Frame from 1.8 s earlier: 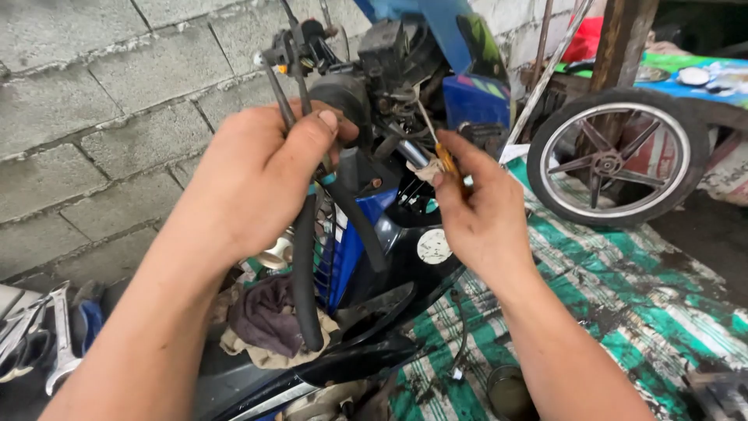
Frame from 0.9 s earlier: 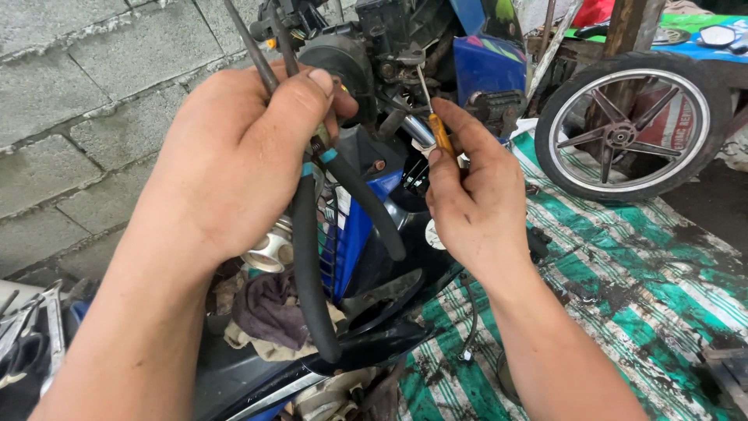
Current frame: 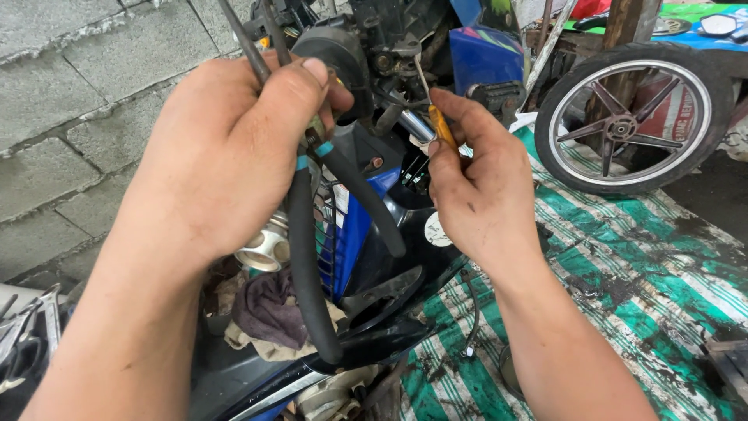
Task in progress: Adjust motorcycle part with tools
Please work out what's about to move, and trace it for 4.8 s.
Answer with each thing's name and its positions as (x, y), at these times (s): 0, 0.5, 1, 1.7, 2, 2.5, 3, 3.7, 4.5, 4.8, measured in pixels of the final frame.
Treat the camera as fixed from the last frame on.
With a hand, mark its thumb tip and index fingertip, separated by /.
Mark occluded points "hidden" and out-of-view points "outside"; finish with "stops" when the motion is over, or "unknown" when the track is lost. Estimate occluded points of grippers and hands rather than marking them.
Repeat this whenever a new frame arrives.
long-nose pliers with black handles: (312, 154) (313, 148) (316, 146) (323, 143) (326, 141) (321, 141) (318, 147) (311, 152) (307, 164) (311, 160)
small screwdriver with orange handle: (438, 118) (439, 109) (438, 114) (436, 116) (435, 114) (439, 99) (452, 92) (451, 94) (458, 90) (456, 88)
left hand: (312, 69)/(345, 131) (315, 61)/(348, 124) (316, 60)/(352, 119) (323, 50)/(361, 114) (325, 44)/(358, 115) (324, 48)/(338, 134) (323, 56)/(343, 131) (310, 63)/(343, 121) (305, 82)/(336, 135) (305, 75)/(337, 133)
right hand: (439, 143)/(430, 92) (445, 127)/(433, 86) (438, 134)/(431, 90) (434, 136)/(434, 92) (432, 133)/(432, 87) (445, 119)/(427, 84) (461, 105)/(436, 80) (460, 107)/(431, 80) (471, 110)/(439, 81) (474, 100)/(444, 79)

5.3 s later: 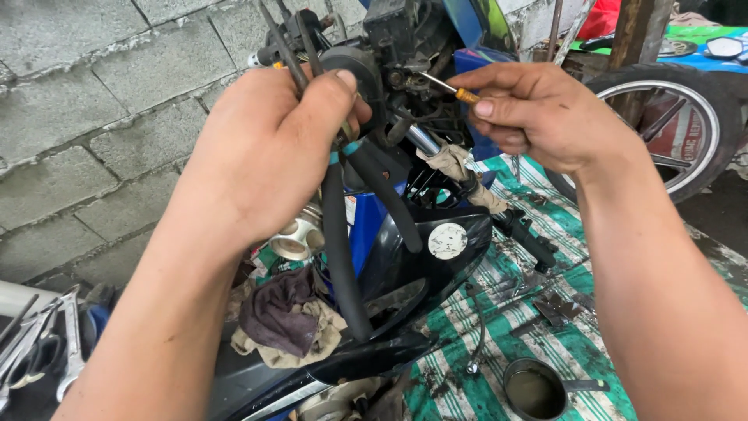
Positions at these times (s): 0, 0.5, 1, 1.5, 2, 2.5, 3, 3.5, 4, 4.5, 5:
long-nose pliers with black handles: (340, 153) (334, 160) (340, 152) (334, 163) (336, 164) (336, 168) (345, 165) (355, 155) (356, 159) (340, 173) (325, 189)
small screwdriver with orange handle: (467, 97) (463, 97) (466, 93) (464, 107) (471, 101) (529, 75) (479, 164) (446, 138) (440, 130) (519, 175) (471, 144)
left hand: (341, 77)/(361, 142) (336, 87)/(353, 146) (337, 77)/(365, 137) (333, 90)/(360, 142) (332, 92)/(360, 142) (332, 96)/(359, 145) (348, 88)/(305, 160) (356, 75)/(301, 143) (354, 81)/(310, 143) (347, 99)/(322, 163) (323, 115)/(342, 168)
right hand: (478, 109)/(449, 88) (472, 102)/(448, 88) (476, 102)/(452, 83) (470, 116)/(451, 101) (481, 109)/(460, 93) (543, 87)/(522, 63) (492, 171)/(469, 152) (456, 144)/(436, 121) (462, 155)/(439, 119) (530, 189)/(513, 163) (480, 145)/(462, 127)

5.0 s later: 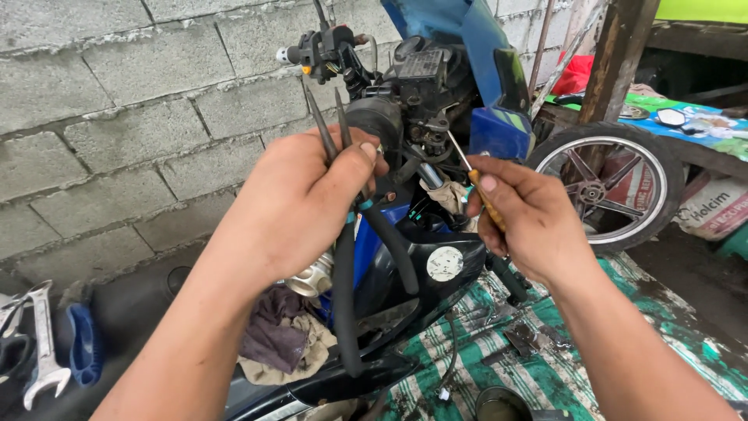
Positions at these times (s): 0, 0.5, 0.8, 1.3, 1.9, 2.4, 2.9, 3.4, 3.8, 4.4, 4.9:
long-nose pliers with black handles: (356, 209) (378, 205) (391, 200) (393, 191) (394, 188) (383, 190) (386, 192) (386, 194) (378, 198) (375, 201) (371, 203)
small screwdriver with orange handle: (477, 180) (487, 167) (486, 168) (507, 150) (496, 146) (499, 151) (512, 159) (498, 147) (490, 147) (494, 147) (500, 148)
left hand: (365, 142)/(373, 191) (394, 141)/(353, 191) (408, 138)/(365, 187) (407, 131)/(372, 179) (408, 130)/(378, 177) (392, 136)/(390, 182) (392, 134)/(391, 179) (387, 133)/(393, 181) (384, 129)/(380, 186) (380, 132)/(383, 187) (382, 146)/(380, 194)
right hand: (486, 182)/(468, 164) (494, 166)/(476, 154) (488, 167)/(469, 161) (517, 148)/(499, 148) (499, 142)/(484, 144) (503, 150)/(487, 151) (518, 162)/(499, 163) (504, 143)/(483, 151) (494, 141)/(476, 147) (497, 140)/(478, 149) (503, 149)/(489, 147)

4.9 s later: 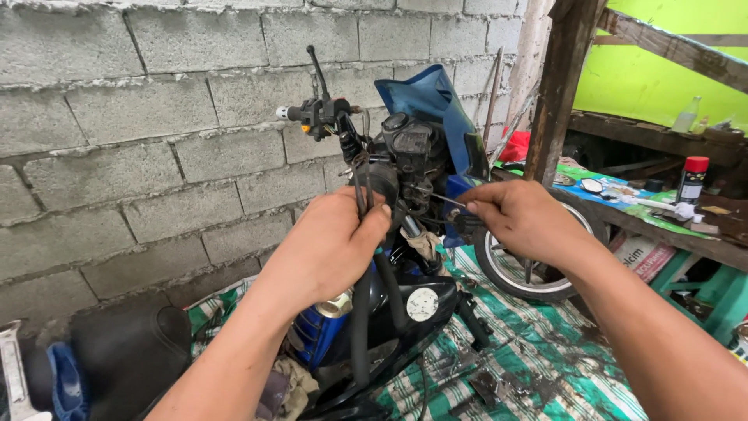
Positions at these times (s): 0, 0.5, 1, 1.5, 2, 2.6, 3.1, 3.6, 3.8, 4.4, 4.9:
small screwdriver with orange handle: (470, 208) (458, 205) (455, 237) (461, 203) (488, 186) (444, 174) (461, 174) (448, 190) (455, 191) (444, 198) (441, 202)
left hand: (384, 203)/(377, 243) (382, 195)/(380, 240) (391, 199)/(390, 224) (388, 192)/(383, 235) (382, 194)/(373, 235) stops
right hand: (472, 209)/(461, 207) (460, 202)/(449, 202) (462, 251)/(453, 255) (464, 201)/(454, 198) (464, 194)/(469, 198) (421, 185)/(426, 185) (437, 184)/(442, 188) (420, 201)/(425, 200) (426, 203)/(431, 200) (410, 197)/(425, 207) (410, 208)/(422, 211)

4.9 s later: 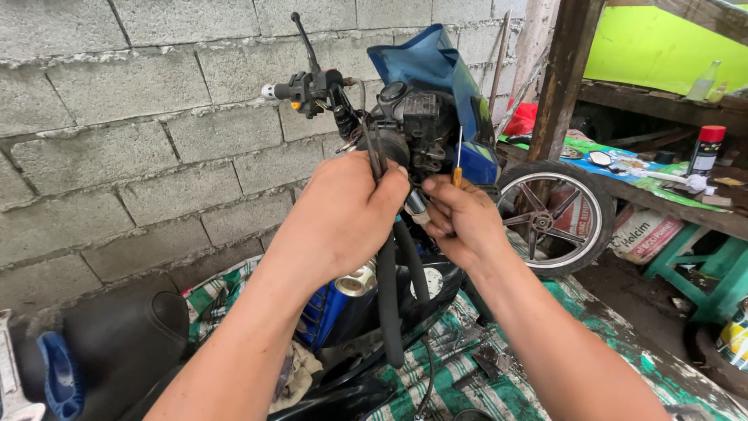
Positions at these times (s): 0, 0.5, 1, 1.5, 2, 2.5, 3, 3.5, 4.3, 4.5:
small screwdriver with orange handle: (457, 177) (484, 163) (454, 169) (465, 161) (474, 147) (457, 151) (470, 138) (462, 145) (442, 133) (442, 137)
left hand: (395, 163)/(385, 213) (395, 163)/(384, 212) (390, 159)/(380, 210) (392, 164)/(363, 198) (393, 163)/(366, 201) (392, 164)/(367, 201) (393, 166)/(366, 200) (390, 164)/(365, 199) (384, 165)/(358, 199) (386, 165)/(353, 199)
right hand: (423, 184)/(436, 187) (457, 175)/(459, 180) (416, 174)/(424, 166) (436, 169)/(442, 167) (447, 153)/(439, 162) (438, 160)/(455, 170) (443, 146)/(472, 164) (436, 161)/(441, 153) (429, 151)/(447, 154) (431, 157)/(443, 157)

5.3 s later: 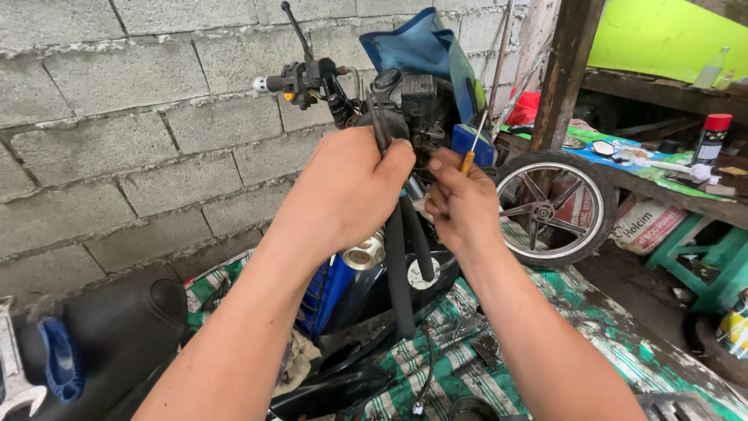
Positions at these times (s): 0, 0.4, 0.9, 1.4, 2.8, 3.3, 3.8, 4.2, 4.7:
small screwdriver with orange handle: (467, 163) (453, 164) (465, 177) (458, 186) (457, 156) (486, 160) (463, 173) (459, 172) (455, 166)
right hand: (432, 162)/(439, 155) (423, 145)/(433, 171) (446, 171)/(451, 195) (469, 199)/(457, 174) (487, 174)/(462, 143) (504, 169)/(487, 149) (474, 184)/(461, 157) stops

